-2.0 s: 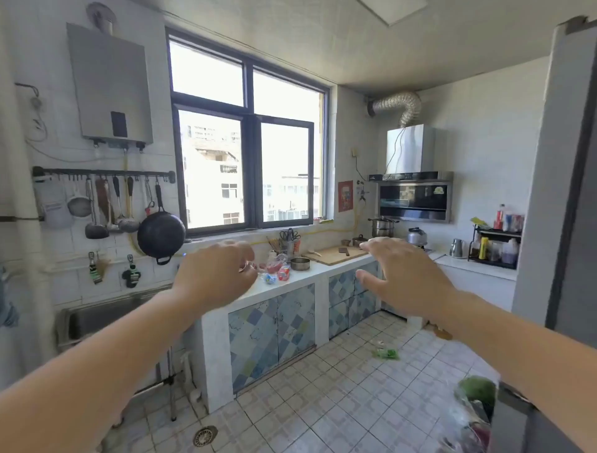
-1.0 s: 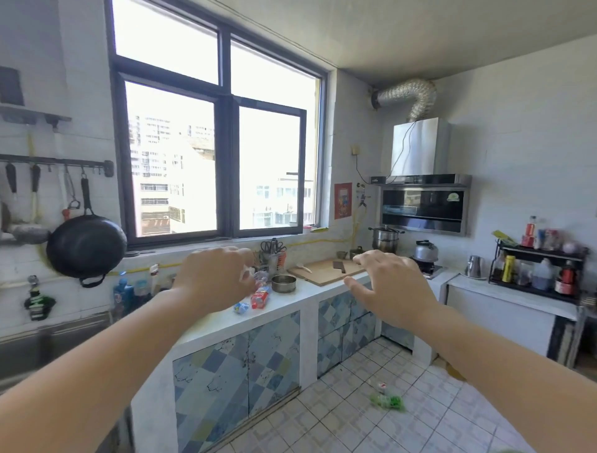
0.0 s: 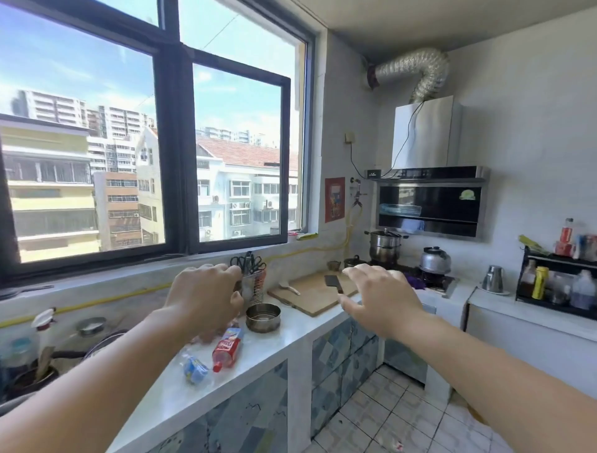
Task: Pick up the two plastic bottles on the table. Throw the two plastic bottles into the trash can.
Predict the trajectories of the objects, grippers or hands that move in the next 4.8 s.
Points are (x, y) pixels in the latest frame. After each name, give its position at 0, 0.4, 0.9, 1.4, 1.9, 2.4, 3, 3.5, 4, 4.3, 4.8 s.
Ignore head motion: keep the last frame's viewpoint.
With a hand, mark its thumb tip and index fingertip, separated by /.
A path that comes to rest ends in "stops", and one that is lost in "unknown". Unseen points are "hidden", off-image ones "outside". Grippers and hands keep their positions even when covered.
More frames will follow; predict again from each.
clear plastic bottle with blue label: (194, 369) (194, 369) (194, 369) (194, 369) (194, 369) (194, 366) (186, 365) (132, 423) outside hidden hidden
large plastic bottle with red label and red cap: (227, 346) (227, 346) (227, 346) (227, 346) (227, 346) (227, 346) (212, 328) (140, 343) outside outside hidden
left hand: (243, 286)/(242, 274) (235, 258)/(232, 252) (204, 262)/(201, 260) (183, 297)/(179, 298) (186, 338)/(177, 348) (200, 348)/(185, 364) (190, 350)/(179, 362) (140, 398)/(121, 419) outside unknown
right hand: (337, 291)/(343, 266) (300, 255)/(303, 241) (243, 260)/(245, 251) (217, 293)/(219, 288) (223, 329)/(236, 325) (234, 344)/(213, 335) (222, 322)/(203, 315) (154, 339)/(134, 330) outside outside unknown

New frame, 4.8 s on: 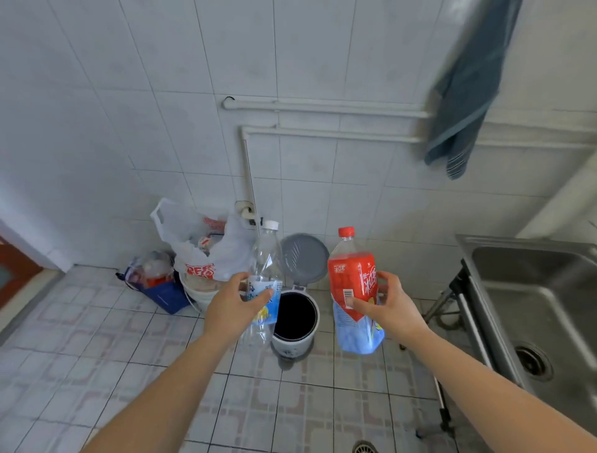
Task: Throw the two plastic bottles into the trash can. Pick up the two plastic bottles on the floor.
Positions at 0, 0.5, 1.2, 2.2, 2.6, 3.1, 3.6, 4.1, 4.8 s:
clear plastic bottle with blue label: (263, 288) (266, 250) (267, 270) (283, 299) (285, 298) (286, 282) (286, 282) hidden hidden
large plastic bottle with red label and red cap: (354, 292) (328, 255) (306, 282) (299, 312) (293, 309) (287, 306) (287, 306) hidden hidden
left hand: (273, 288)/(253, 275) (273, 252)/(260, 244) (273, 270)/(264, 274) (289, 305)/(281, 313) (291, 309)/(281, 313) (280, 297)/(272, 296) (285, 226)/(285, 217) (306, 133)/(308, 117) (452, 175)/(482, 163)
right hand: (346, 301)/(372, 272) (319, 257)/(344, 245) (299, 278)/(318, 278) (294, 304)/(308, 313) (292, 315)/(295, 315) (299, 309)/(304, 307) (314, 247)/(319, 239) (348, 139)/(365, 128) (572, 288)/outside

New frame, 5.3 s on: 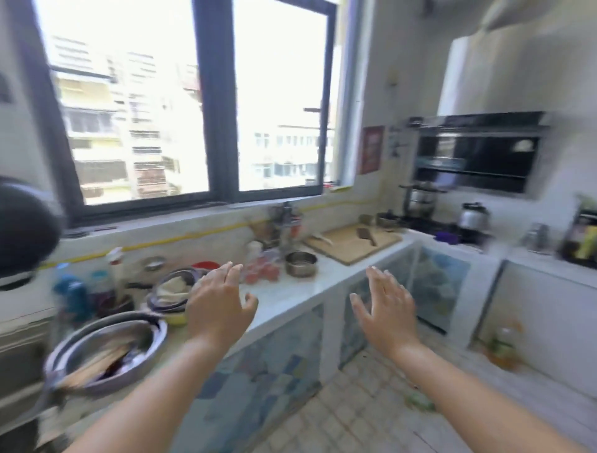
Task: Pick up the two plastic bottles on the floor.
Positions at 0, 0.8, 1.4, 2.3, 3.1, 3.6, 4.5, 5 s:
clear water bottle with red and white label: hidden (419, 381) (419, 381) (419, 381) (419, 381) (419, 381) (424, 385) (412, 340)
green plastic bottle: (420, 403) (420, 403) (420, 403) (420, 403) (420, 403) (420, 403) (424, 405) (436, 368)
left hand: (251, 298)/(239, 270) (525, 291)/(520, 272) (495, 260)/(490, 248) (458, 247)/(454, 243) (430, 286)/(428, 284) (420, 343)/(417, 342) (414, 382)/(415, 376) (411, 338)/(407, 333)
right hand: (355, 291)/(369, 265) outside (557, 275)/(571, 265) (490, 251)/(495, 246) (457, 305)/(465, 303) (441, 373)/(446, 369) (435, 399)/(430, 396) (443, 364)/(441, 359)

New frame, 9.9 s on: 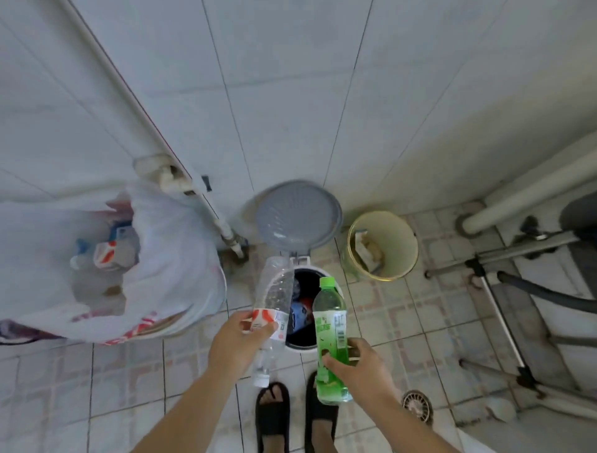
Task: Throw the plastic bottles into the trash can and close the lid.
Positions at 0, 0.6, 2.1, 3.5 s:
clear water bottle with red and white label: (272, 318) (294, 325) (299, 296) (298, 269)
green plastic bottle: (331, 339) (325, 322) (318, 314) (318, 314)
left hand: (279, 323)/(261, 315) (297, 317)/(286, 317) (296, 285)/(287, 301) (282, 211)/(269, 193)
right hand: (323, 355)/(339, 343) (321, 322)/(333, 326) (333, 317)/(331, 311) (318, 215)/(325, 182)

